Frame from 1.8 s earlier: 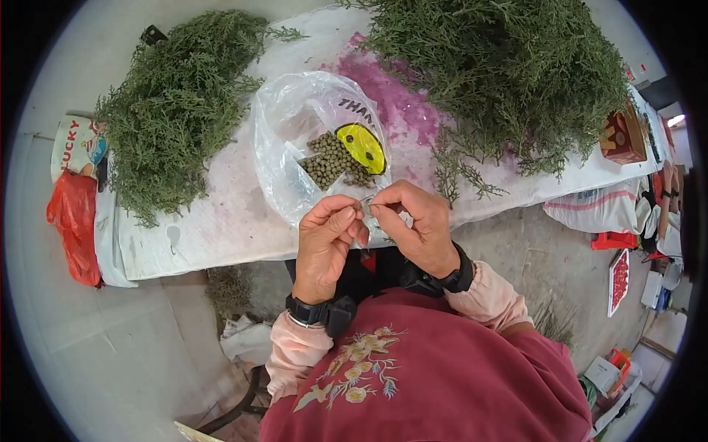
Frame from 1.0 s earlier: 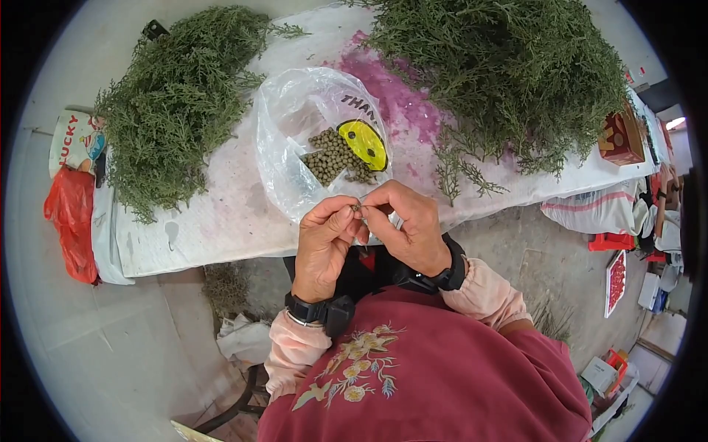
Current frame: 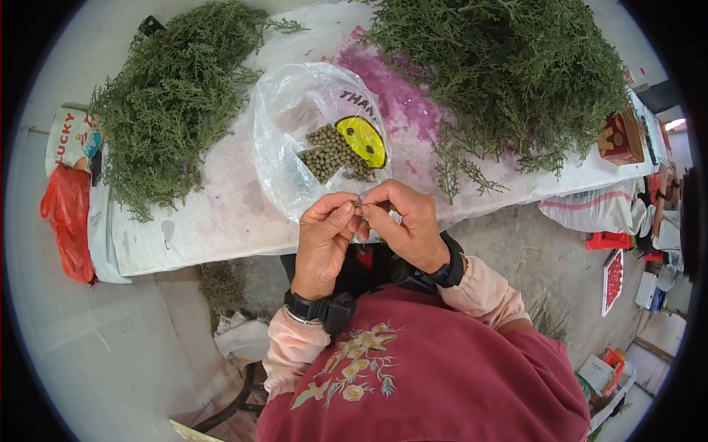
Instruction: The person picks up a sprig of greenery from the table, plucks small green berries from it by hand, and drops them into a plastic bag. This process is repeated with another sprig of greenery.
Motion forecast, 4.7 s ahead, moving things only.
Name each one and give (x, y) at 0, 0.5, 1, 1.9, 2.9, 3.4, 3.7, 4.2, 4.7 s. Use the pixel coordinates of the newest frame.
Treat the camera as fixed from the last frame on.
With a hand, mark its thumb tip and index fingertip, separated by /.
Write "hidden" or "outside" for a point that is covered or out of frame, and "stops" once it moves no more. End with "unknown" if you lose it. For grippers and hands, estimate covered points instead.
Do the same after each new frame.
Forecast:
green cypress sprig: (366, 221) (371, 223) (375, 225) (382, 230) (381, 231) (323, 226) hidden hidden hidden
green cypress sprig: (457, 172) (457, 172) (457, 172) (457, 172) (457, 172) (457, 172) (457, 172) (452, 176) (432, 165)

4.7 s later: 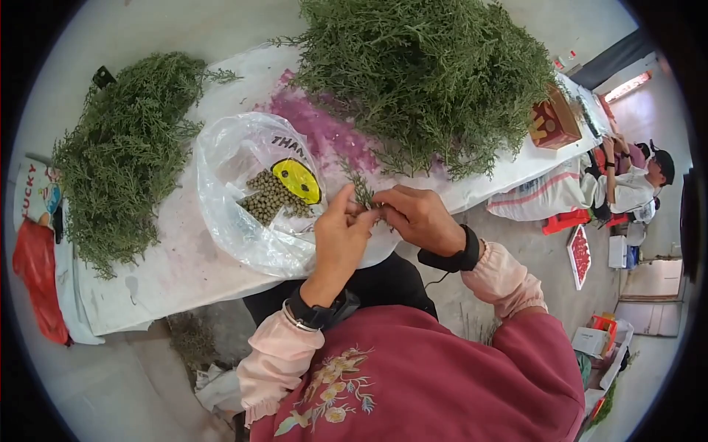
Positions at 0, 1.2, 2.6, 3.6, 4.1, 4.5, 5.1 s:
green cypress sprig: (363, 192) (332, 246) (324, 294) (340, 263) (336, 264) stops
left hand: (371, 211)/(354, 186) (321, 259)/(319, 235) (309, 273)/(312, 266) (294, 218)/(296, 209) (294, 228)/(300, 218) (294, 228)/(301, 217) (299, 229)/(306, 219)
right hand: (388, 210)/(381, 200) (339, 202)/(327, 184) (326, 273)/(315, 267) (324, 223)/(324, 221) (320, 225)/(319, 223) stops

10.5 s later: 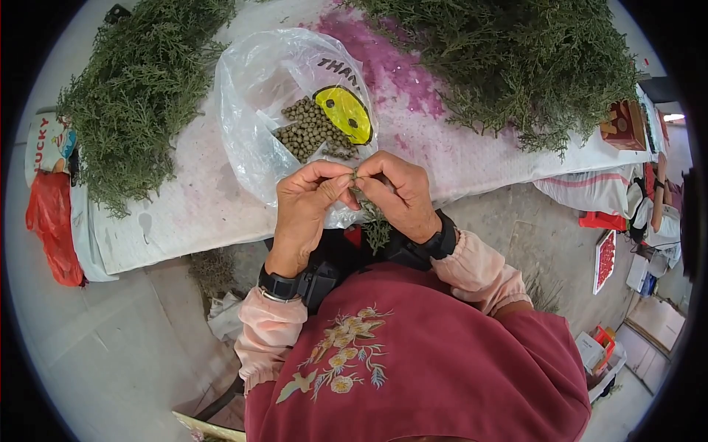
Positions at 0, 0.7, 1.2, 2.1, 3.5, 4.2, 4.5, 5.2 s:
green cypress sprig: (375, 221) (375, 224) (327, 258) hidden hidden hidden hidden hidden
green cypress sprig: hidden hidden hidden (494, 124) (425, 205) (396, 207) (384, 206) (372, 209)
left hand: (344, 177)/(350, 174) (345, 177)/(348, 161) (306, 240)/(306, 199) (286, 270)/(293, 254) (405, 185)/(417, 185) (346, 165)/(343, 156) (346, 158)/(345, 150) (335, 167)/(342, 156)
right hand: (365, 181)/(363, 180) (372, 175)/(370, 175) (361, 196)/(351, 179) (489, 156)/(492, 132) (426, 161)/(410, 147) (408, 174)/(401, 168) (383, 175)/(377, 168) (363, 171)/(358, 164)

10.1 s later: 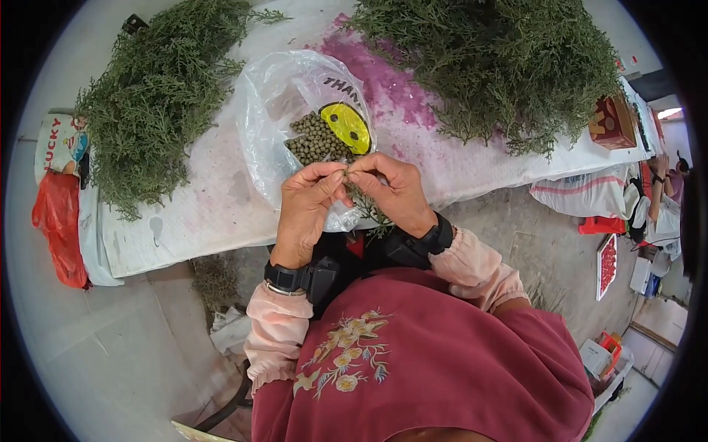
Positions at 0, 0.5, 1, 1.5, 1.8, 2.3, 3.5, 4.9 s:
green cypress sprig: (371, 212) (370, 212) (366, 210) (368, 207) (357, 183) hidden hidden hidden
green cypress sprig: hidden hidden hidden hidden hidden hidden (417, 143) (372, 215)
left hand: (337, 173)/(342, 167) (338, 174)/(343, 167) (339, 175)/(343, 169) (341, 175)/(346, 165) (363, 190)/(361, 159) (93, 177)/(102, 161) (401, 182)/(397, 162) (369, 206)/(387, 206)
right hand: (357, 178)/(354, 173) (358, 178)/(355, 174) (356, 179)/(355, 176) (362, 175)/(360, 175) (362, 164)/(357, 161) (460, 148)/(455, 133) (436, 172)/(429, 160) (381, 175)/(369, 153)

